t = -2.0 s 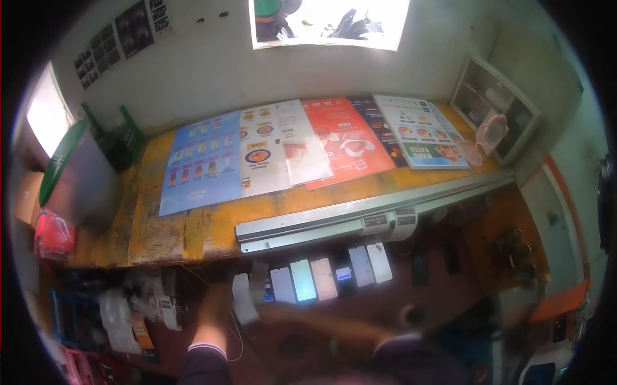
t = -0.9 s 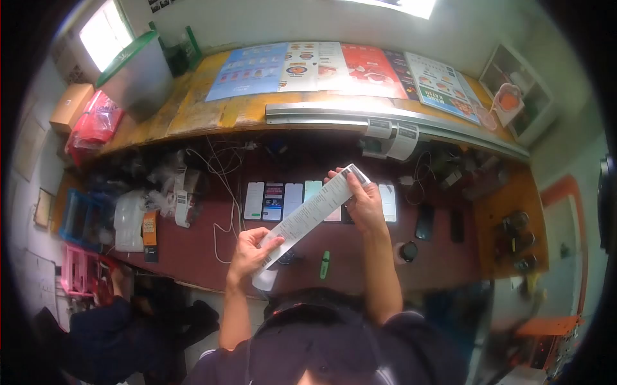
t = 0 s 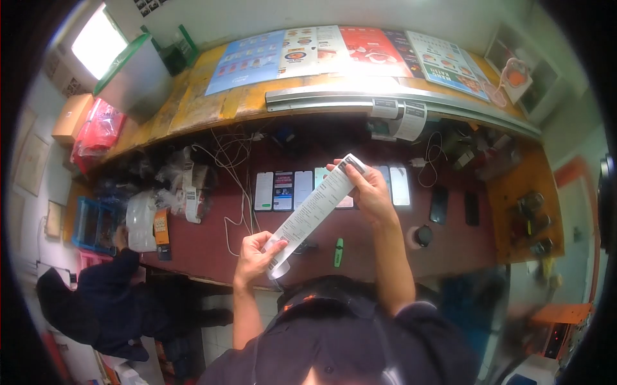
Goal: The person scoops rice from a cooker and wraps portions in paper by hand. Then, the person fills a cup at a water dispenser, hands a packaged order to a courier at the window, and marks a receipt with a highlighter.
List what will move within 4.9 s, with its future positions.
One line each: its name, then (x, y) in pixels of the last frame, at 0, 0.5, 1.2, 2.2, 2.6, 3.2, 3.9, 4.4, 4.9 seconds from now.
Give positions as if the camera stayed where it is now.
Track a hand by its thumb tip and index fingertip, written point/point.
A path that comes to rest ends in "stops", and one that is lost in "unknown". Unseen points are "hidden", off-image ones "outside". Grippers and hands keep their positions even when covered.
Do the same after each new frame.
long white printed receipt: (312, 211) (314, 209) (313, 211) (314, 236) (313, 240) (281, 259) (259, 244) (218, 237) (223, 240)
short curled order ticket: (385, 110) (385, 110) (385, 110) (385, 107) (381, 114) (371, 111) hidden hidden hidden
left hand: (285, 242)/(284, 244) (284, 241)/(283, 242) (283, 236)/(283, 238) (309, 248)/(319, 241) (314, 247)/(323, 241) (277, 244)/(279, 218) (256, 241)/(254, 227) (223, 267)/(206, 248) (213, 268)/(212, 263)
right hand: (349, 165)/(336, 163) (348, 164)/(336, 162) (353, 169)/(349, 165) (387, 108)/(405, 113) (389, 114)/(400, 121) (379, 115)/(387, 100) (283, 218)/(285, 237) (214, 203)/(215, 206) (184, 175)/(185, 168)

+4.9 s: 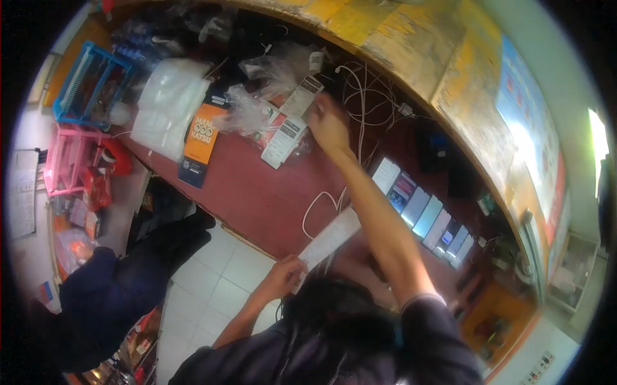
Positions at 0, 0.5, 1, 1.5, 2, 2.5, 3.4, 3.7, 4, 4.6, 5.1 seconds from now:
long white printed receipt: (328, 241) (294, 244) (327, 233) (369, 218) (369, 246) (455, 268) (564, 287) (521, 313) (499, 325) (458, 384) outside
boxed order in clear plastic bag: (294, 82) (288, 79) (310, 243) (374, 361) (398, 374) (435, 379) (596, 260) (586, 191) (577, 182) hidden hidden
left hand: (299, 271)/(302, 264) (287, 253)/(291, 250) (321, 221)/(308, 196) (353, 264)/(346, 244) (367, 274)/(362, 260) (381, 283)/(375, 275) (562, 302)/(569, 272) (512, 325)/(527, 301) (496, 330)/(512, 311) outside/(461, 378) (417, 383)/(413, 380)
right hand: (313, 108)/(318, 97) (306, 91)/(309, 80) (326, 255)/(326, 234) (351, 370)/(354, 374) (352, 381)/(355, 381) (370, 378)/(377, 376) unknown

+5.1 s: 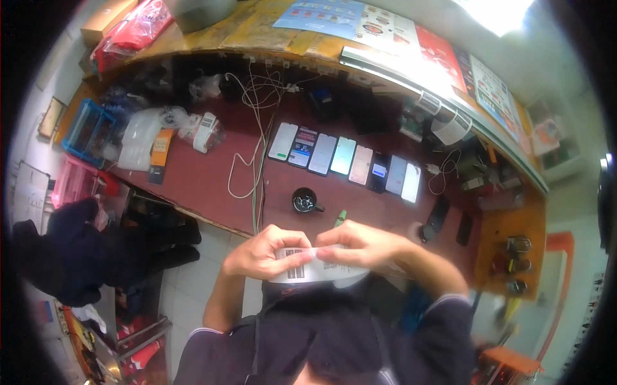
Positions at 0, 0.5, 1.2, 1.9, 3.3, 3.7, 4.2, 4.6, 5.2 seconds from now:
long white printed receipt: (310, 269) (308, 274) (235, 246) (298, 273) (335, 210) (322, 216) (282, 228) (287, 227) (290, 228)
torn-off white receipt section: hidden hidden (386, 249) hidden hidden (379, 114) (368, 89) (360, 90) (373, 77)
left hand: (312, 259)/(309, 260) (314, 252)/(312, 257) (261, 232)/(266, 226) (299, 274)/(289, 273) (341, 223)/(341, 220) (339, 227)/(345, 213) (302, 233)/(305, 220) (307, 230)/(309, 219) (309, 228)/(311, 218)
right hand: (320, 257)/(326, 261) (318, 254)/(317, 263) (385, 236)/(378, 245) (371, 182)/(385, 173) (356, 207)/(359, 207) (412, 91)/(417, 93) (388, 79)/(397, 78) (377, 84)/(391, 76) (379, 88)/(392, 78)

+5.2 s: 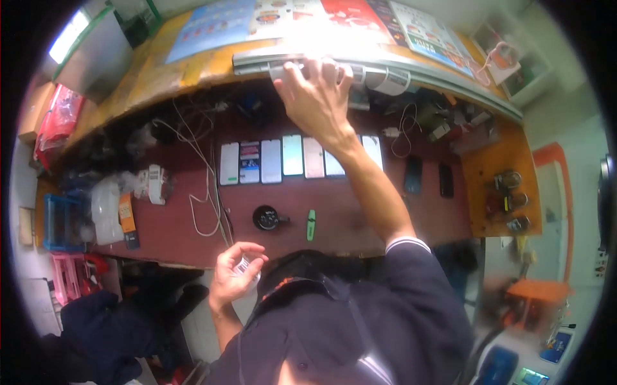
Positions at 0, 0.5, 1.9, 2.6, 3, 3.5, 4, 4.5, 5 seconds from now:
long white printed receipt: (245, 269) (251, 273) (280, 247) (293, 258) (313, 248) (322, 226) (322, 225) (324, 224) hidden
green highlighter: (310, 224) (310, 224) (310, 224) (318, 219) (329, 247) (340, 231) (344, 212) stops
left hand: (263, 261)/(262, 250) (262, 256)/(260, 247) (267, 237)/(256, 225) (287, 256)/(283, 251) (307, 237)/(306, 233) (319, 233)/(320, 217) (324, 243)/(319, 213) (326, 242)/(319, 211) unknown
right hand: (280, 85)/(291, 67) (328, 172)/(332, 158) (286, 255)/(285, 254) (312, 225)/(319, 223) (316, 256)/(325, 254) (331, 231)/(338, 234) (340, 207)/(342, 211) (341, 202)/(341, 208) (341, 206)/(347, 207)

